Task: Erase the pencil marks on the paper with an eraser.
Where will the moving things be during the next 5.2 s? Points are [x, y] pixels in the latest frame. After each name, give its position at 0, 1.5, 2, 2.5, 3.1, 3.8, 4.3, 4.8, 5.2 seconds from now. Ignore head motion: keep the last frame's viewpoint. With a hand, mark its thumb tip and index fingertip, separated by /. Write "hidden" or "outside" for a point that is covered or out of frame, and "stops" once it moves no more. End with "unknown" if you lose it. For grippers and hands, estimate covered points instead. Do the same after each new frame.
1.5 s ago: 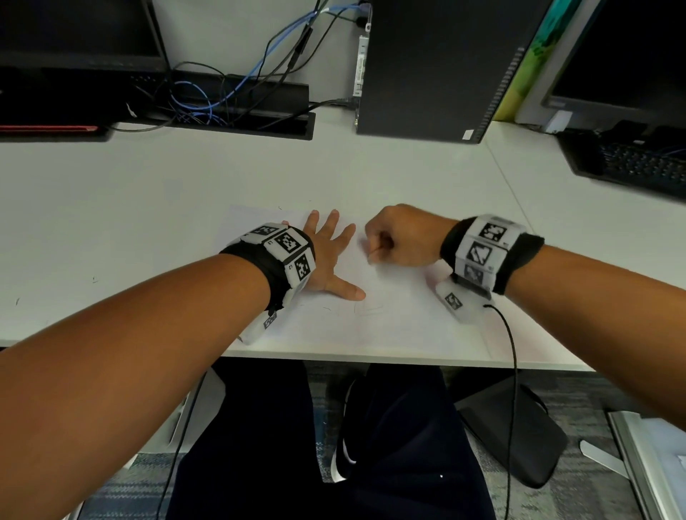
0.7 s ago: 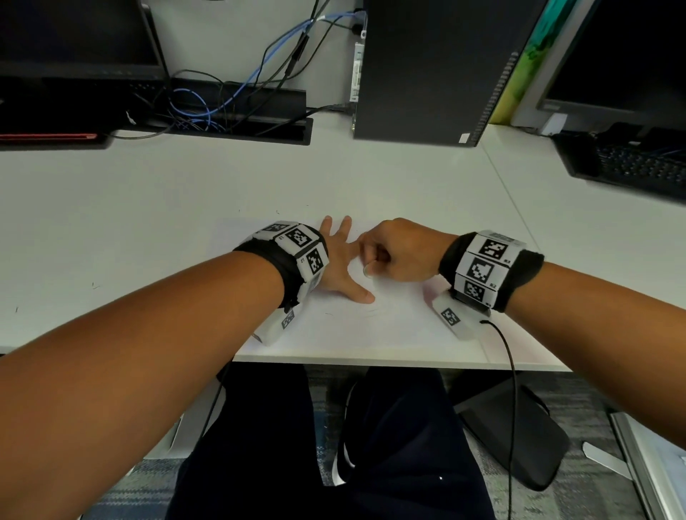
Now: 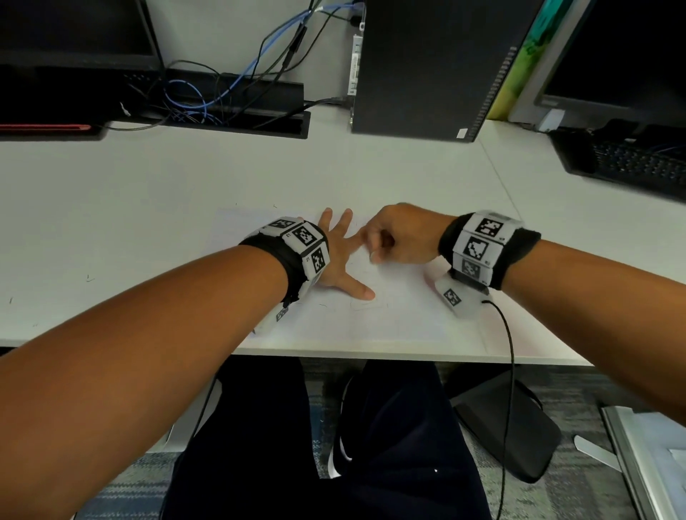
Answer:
left hand: [374, 299]/[367, 228] [372, 301]/[366, 243] [349, 322]/[346, 239] [348, 323]/[346, 240] [349, 325]/[346, 239] [363, 327]/[364, 252] [363, 327]/[361, 248] stops
right hand: [374, 260]/[381, 260] [359, 279]/[369, 277] [356, 282]/[367, 279] [350, 300]/[360, 298] [365, 279]/[374, 279] [360, 297]/[373, 295] [369, 282]/[380, 282] [366, 299]/[377, 298] [372, 291]/[384, 291]

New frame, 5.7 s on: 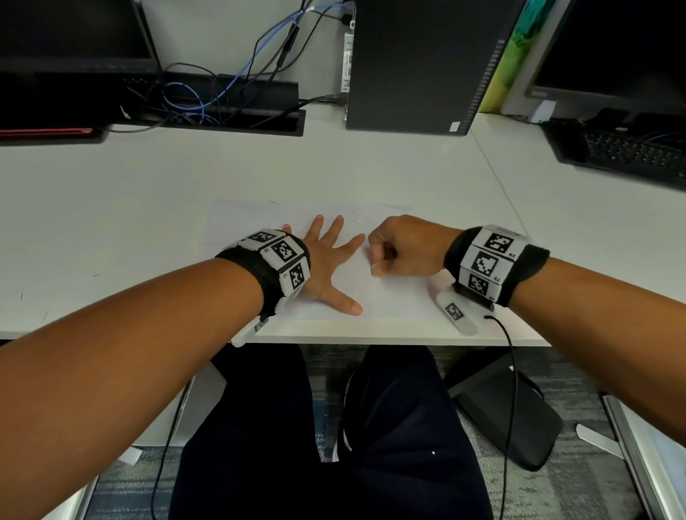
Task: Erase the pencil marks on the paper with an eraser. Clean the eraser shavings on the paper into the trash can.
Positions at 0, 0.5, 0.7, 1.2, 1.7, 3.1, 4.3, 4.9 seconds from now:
white sheet of paper: [316, 259] [316, 259] [316, 259] [316, 259] [316, 259] [243, 329] [173, 462] [198, 387]
small white eraser: hidden hidden hidden [373, 280] hidden [451, 242] stops
left hand: [360, 314]/[358, 235] [359, 315]/[359, 236] [360, 315]/[359, 236] [358, 316]/[359, 236] [360, 299]/[353, 221] [104, 370]/[109, 363] outside [124, 445]/[120, 440]
right hand: [374, 269]/[384, 269] [376, 275]/[386, 274] [377, 278]/[387, 278] [376, 280]/[386, 279] [436, 239]/[439, 240] [371, 354]/[411, 390] [251, 412]/[248, 400] [233, 357]/[236, 355]

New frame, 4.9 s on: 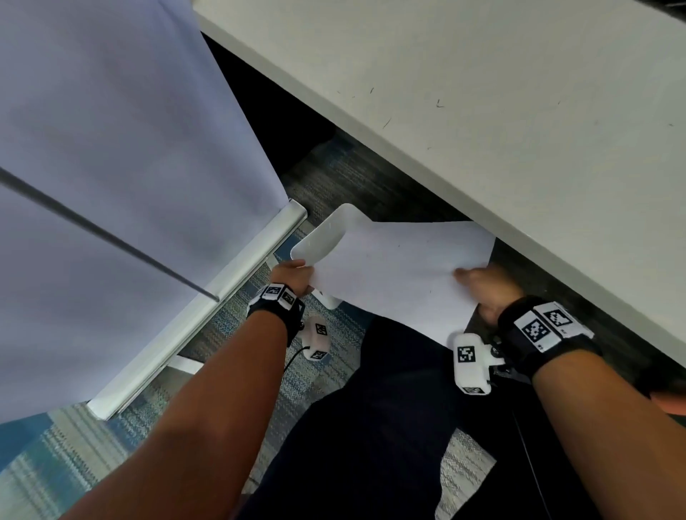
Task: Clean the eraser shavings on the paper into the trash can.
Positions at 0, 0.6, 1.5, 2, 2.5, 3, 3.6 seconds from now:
white sheet of paper: [401, 271] [377, 243] [381, 245] [381, 244] [366, 291] [613, 349] outside
left hand: [312, 270]/[308, 264] [410, 250]/[409, 227] [341, 247]/[326, 246] [340, 253]/[326, 250] [316, 251]/[306, 254] [395, 230]/[391, 216] [591, 157]/[583, 86]
right hand: [452, 270]/[452, 269] [420, 245]/[411, 239] [422, 234]/[420, 231] [420, 234]/[419, 230] [434, 283]/[426, 270] outside outside

